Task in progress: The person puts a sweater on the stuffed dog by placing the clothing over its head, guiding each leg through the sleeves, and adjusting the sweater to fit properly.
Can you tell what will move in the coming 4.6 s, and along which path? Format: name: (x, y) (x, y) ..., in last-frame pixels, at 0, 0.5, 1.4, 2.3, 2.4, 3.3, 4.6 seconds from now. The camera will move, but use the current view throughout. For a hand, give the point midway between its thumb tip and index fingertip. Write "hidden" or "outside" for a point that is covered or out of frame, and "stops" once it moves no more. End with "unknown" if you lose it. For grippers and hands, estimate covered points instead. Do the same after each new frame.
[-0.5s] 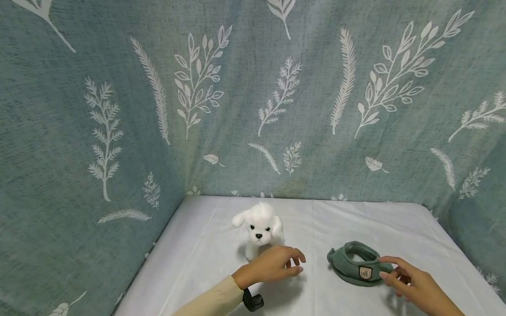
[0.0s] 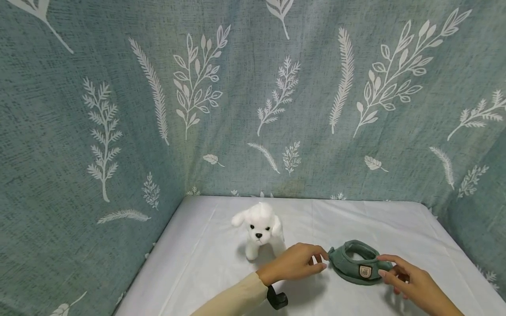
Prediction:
small green sweater with a patch: (360, 263) (360, 263) (360, 265) (361, 266) (361, 266) (360, 264) (350, 247)
left hand: (320, 262) (336, 259) (341, 261) (346, 266) (346, 265) (346, 259) (335, 242)
right hand: (369, 263) (366, 261) (362, 265) (361, 268) (361, 267) (361, 262) (353, 247)

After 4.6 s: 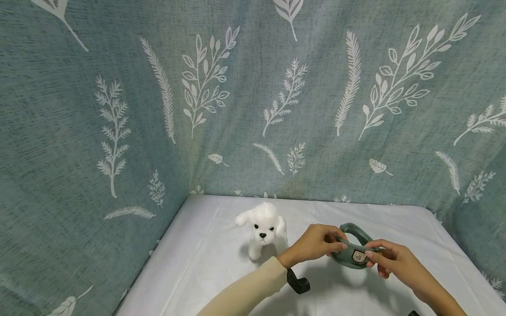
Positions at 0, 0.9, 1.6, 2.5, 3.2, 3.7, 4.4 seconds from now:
small green sweater with a patch: (354, 249) (342, 231) (326, 220) (303, 206) (285, 203) (272, 208) (265, 216)
left hand: (339, 244) (326, 227) (311, 215) (290, 202) (273, 199) (261, 203) (251, 209)
right hand: (357, 249) (345, 230) (330, 218) (306, 205) (289, 202) (276, 205) (264, 210)

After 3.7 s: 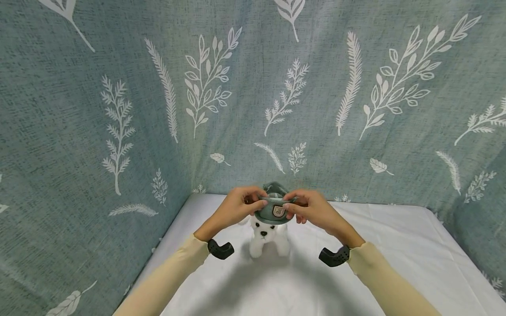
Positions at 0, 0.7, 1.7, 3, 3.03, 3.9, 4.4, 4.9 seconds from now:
small green sweater with a patch: (274, 206) (266, 214) (266, 221) (266, 225) stops
left hand: (262, 201) (252, 208) (253, 213) (254, 210) (254, 210) (250, 212) stops
right hand: (277, 204) (265, 209) (265, 212) (263, 209) (264, 209) (270, 211) stops

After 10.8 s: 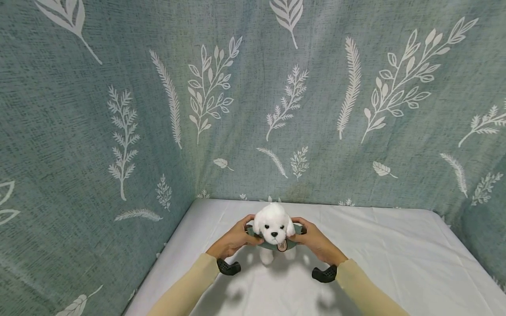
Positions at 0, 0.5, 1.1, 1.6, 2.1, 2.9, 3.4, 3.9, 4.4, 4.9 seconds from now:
white stuffed dog: (274, 231) (274, 231) (274, 231) (275, 232) (277, 231) (280, 240) (279, 250) (278, 253) stops
small green sweater with a patch: (275, 246) (276, 246) (276, 247) (276, 248) (277, 245) (282, 234) stops
left hand: (257, 229) (256, 231) (259, 230) (260, 229) (262, 226) (268, 223) (268, 231) (268, 234) (267, 238) (266, 225)
right hand: (280, 227) (280, 230) (279, 230) (278, 230) (279, 230) (283, 227) (285, 234) (284, 238) (286, 239) (292, 236)

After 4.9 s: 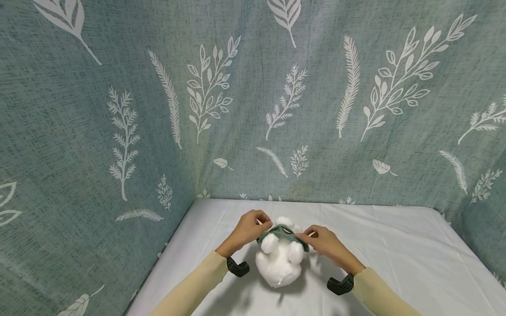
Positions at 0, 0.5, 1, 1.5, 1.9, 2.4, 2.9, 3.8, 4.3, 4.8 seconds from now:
white stuffed dog: (280, 255) (282, 262) (281, 264) (281, 265) (280, 266) (280, 264) (280, 263) (282, 260) stops
small green sweater with a patch: (284, 233) (292, 235) (292, 235) (295, 238) (293, 240) (295, 242) (294, 242) (291, 247) stops
left hand: (266, 224) (286, 253) (288, 252) (286, 247) (284, 245) (287, 237) (286, 242) (275, 240) (286, 246) (276, 247)
right hand: (292, 235) (291, 244) (294, 240) (296, 243) (290, 244) (299, 244) (294, 235) (299, 246) (296, 244) (303, 250)

